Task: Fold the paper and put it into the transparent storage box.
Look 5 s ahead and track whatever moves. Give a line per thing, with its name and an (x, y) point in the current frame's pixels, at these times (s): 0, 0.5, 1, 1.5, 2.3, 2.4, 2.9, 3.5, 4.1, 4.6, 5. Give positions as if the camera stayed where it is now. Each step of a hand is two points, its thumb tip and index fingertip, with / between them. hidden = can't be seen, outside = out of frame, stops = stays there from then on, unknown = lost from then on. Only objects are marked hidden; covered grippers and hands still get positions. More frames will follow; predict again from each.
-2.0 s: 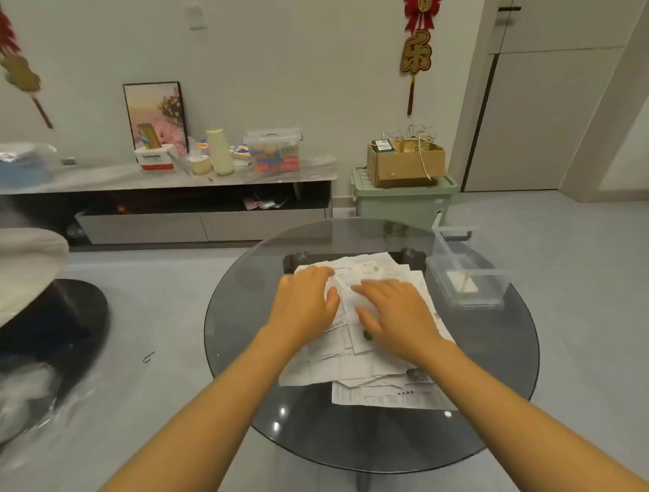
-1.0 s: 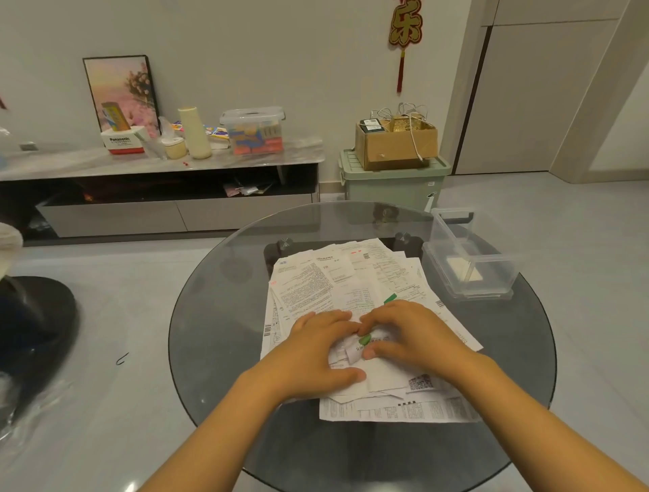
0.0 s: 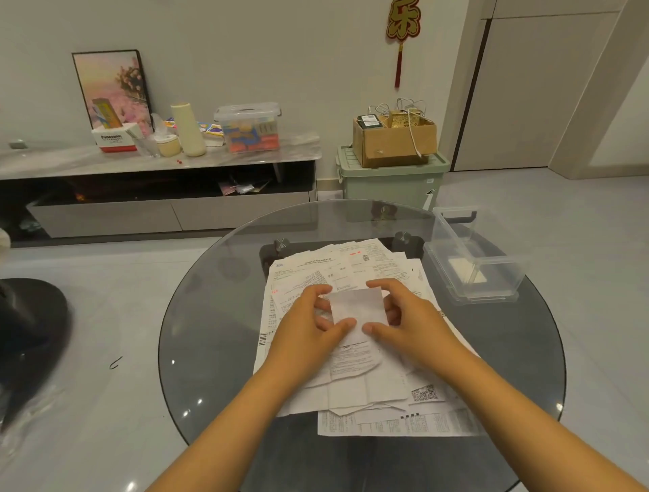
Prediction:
small white leaflet with green logo: (357, 307) (360, 329) (359, 326) (360, 326) (391, 306) (390, 303) (378, 308) (483, 324) (478, 330) (503, 324) (503, 324)
small white printed leaflet: (294, 297) (294, 297) (294, 297) (294, 297) (294, 297) (294, 297) (294, 297) (294, 297) (335, 314) (403, 337) (396, 331)
left hand: (353, 315)/(335, 285) (359, 337)/(359, 313) (360, 319)/(356, 330) (357, 332)/(354, 307) (369, 299)/(368, 295) (368, 294)/(369, 294) (360, 303)/(355, 301) (455, 328)/(453, 309) (408, 323)/(400, 282) (396, 350)/(398, 312) (387, 339)/(391, 324)
right hand: (361, 323)/(362, 281) (367, 341)/(358, 314) (368, 314)/(364, 313) (364, 323)/(355, 296) (381, 310)/(387, 310) (381, 304)/(385, 304) (386, 309)/(393, 317) (488, 317)/(494, 313) (463, 307)/(463, 298) (400, 336)/(386, 310) (397, 324)/(400, 326)

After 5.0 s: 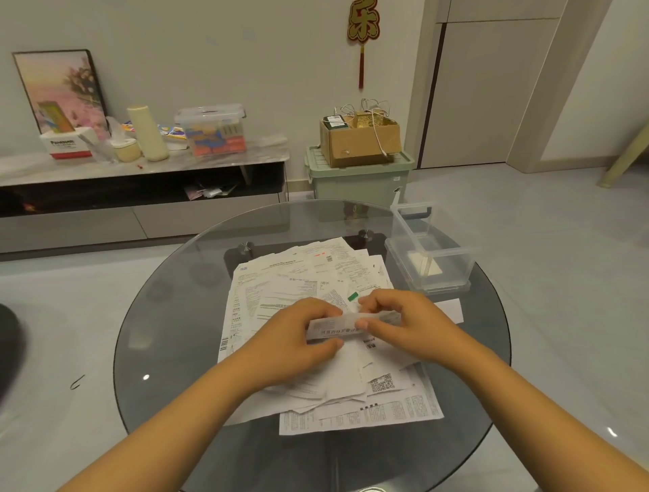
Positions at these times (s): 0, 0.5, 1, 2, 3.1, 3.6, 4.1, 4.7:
small white printed leaflet: (340, 326) (328, 315) (330, 332) (326, 326) (367, 313) (369, 313) (386, 300) (411, 301)
left hand: (344, 334)/(348, 319) (326, 330)/(321, 290) (338, 343)/(332, 317) (326, 331)/(319, 307) (365, 303)/(364, 303) (371, 297)/(374, 284) (372, 275)/(386, 279) (404, 301)/(406, 288)
right hand: (355, 319)/(358, 321) (340, 328)/(344, 294) (336, 336)/(327, 311) (335, 319)/(331, 302) (376, 299)/(372, 295) (370, 302)/(375, 307) (385, 286)/(374, 291) (407, 300)/(404, 293)

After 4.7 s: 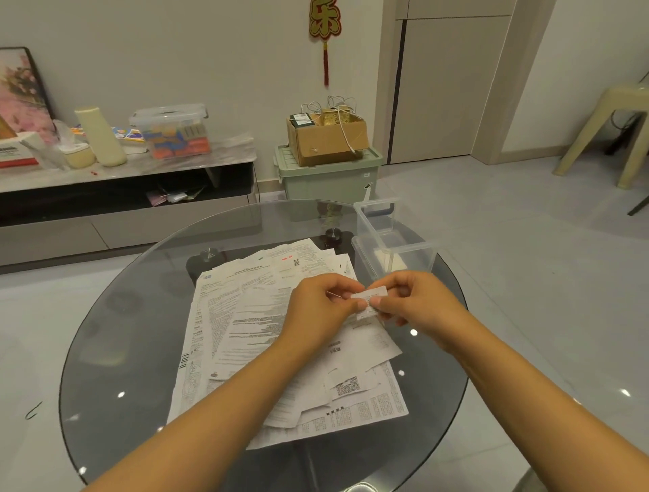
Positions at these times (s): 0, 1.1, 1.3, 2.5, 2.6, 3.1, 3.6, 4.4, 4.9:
small white printed leaflet: (370, 301) (401, 316) (400, 318) (389, 319) stops
white leaflet with bold text and blank back: (248, 337) (248, 337) (248, 337) (285, 331) (289, 336) (295, 339) (294, 334) (292, 327) (293, 334)
left hand: (367, 301)/(367, 288) (394, 319)/(392, 311) (390, 322)/(389, 311) (290, 314)/(292, 275) (286, 319)/(292, 278) (295, 332)/(300, 291) (301, 347)/(305, 335) (276, 349)/(280, 290) (282, 334)/(287, 328)
right hand: (370, 299)/(367, 292) (397, 313)/(395, 301) (397, 313)/(396, 304) (311, 324)/(307, 301) (311, 330)/(306, 304) (300, 385)/(288, 342) (308, 325)/(315, 334) (305, 339)/(300, 291) (292, 335)/(289, 319)

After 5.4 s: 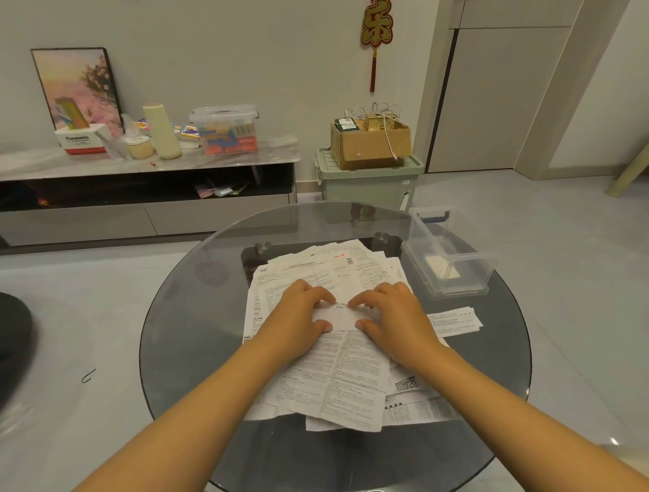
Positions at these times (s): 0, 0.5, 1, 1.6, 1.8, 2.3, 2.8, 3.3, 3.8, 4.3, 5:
white leaflet with bold text and blank back: (342, 319) (349, 321) (378, 301) (440, 296) (464, 300) (445, 324) (454, 321) (459, 317) (467, 317) (467, 320) (468, 324)
large printed leaflet with blue logo: (335, 367) (335, 367) (335, 367) (335, 367) (335, 367) (335, 367) (335, 367) (335, 367) (335, 367) (335, 367) (354, 364)
left hand: (332, 320)/(336, 297) (346, 324)/(342, 307) (376, 298)/(373, 286) (418, 297)/(423, 297) (434, 307)/(437, 295) (436, 332)/(433, 308) (437, 328)/(446, 314) (448, 321)/(449, 316) (448, 325)/(437, 329) (430, 312)/(430, 296) (375, 337)/(370, 289)
right hand: (351, 313)/(344, 295) (346, 318)/(349, 303) (370, 295)/(376, 296) (430, 291)/(427, 285) (457, 291)/(447, 284) (441, 316)/(433, 310) (447, 313)/(441, 302) (445, 306)/(445, 293) (462, 312)/(445, 291) (443, 303)/(430, 283) (388, 322)/(381, 306)

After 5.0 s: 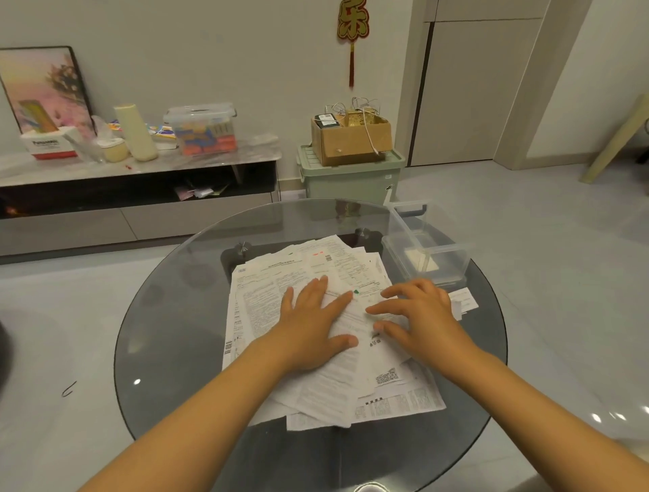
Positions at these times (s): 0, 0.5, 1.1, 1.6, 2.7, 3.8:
large printed leaflet with blue logo: (322, 365) (330, 348) (319, 340) (320, 328) (323, 336) (313, 322)
left hand: (355, 334)/(350, 285) (345, 348)/(345, 321) (338, 383)/(344, 352) (306, 316)/(304, 320) (312, 336)/(312, 336) (307, 308)/(311, 301)
right hand: (367, 318)/(360, 302) (350, 396)/(332, 336) (356, 361)/(354, 361) (340, 328)/(349, 309) (332, 331)/(329, 322) (306, 344)/(312, 314)

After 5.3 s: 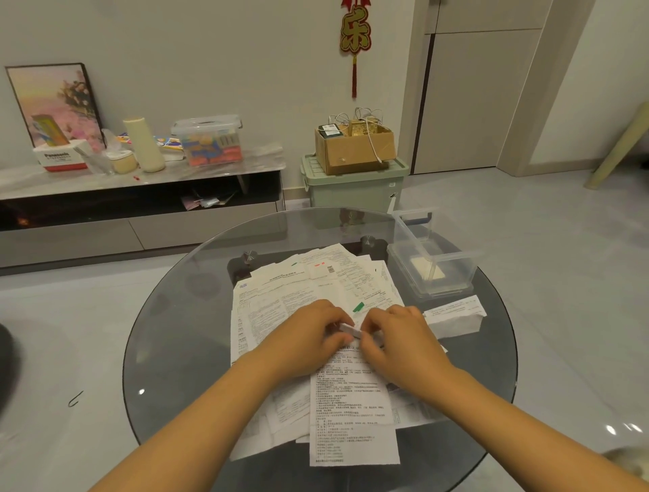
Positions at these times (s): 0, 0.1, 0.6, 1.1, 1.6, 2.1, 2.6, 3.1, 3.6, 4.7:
large printed leaflet with blue logo: (351, 331) (355, 329) (356, 327) (368, 317) (437, 317) (432, 325) (447, 314) (437, 314) (447, 320) (437, 325)
left hand: (354, 331)/(357, 323) (354, 326)/(356, 319) (355, 321)/(357, 307) (369, 317)/(366, 309) (431, 315)/(428, 307) (434, 330)/(423, 314) (443, 323)/(436, 311) (444, 321)/(428, 303) (447, 328)/(435, 306) (425, 309)/(433, 308)
right hand: (355, 322)/(358, 322) (362, 316)/(362, 317) (359, 315)/(353, 300) (364, 309)/(365, 297) (435, 311)/(433, 311) (437, 330)/(427, 303) (442, 321)/(441, 304) (442, 308)/(428, 292) (454, 316)/(442, 303) (429, 323)/(424, 317)

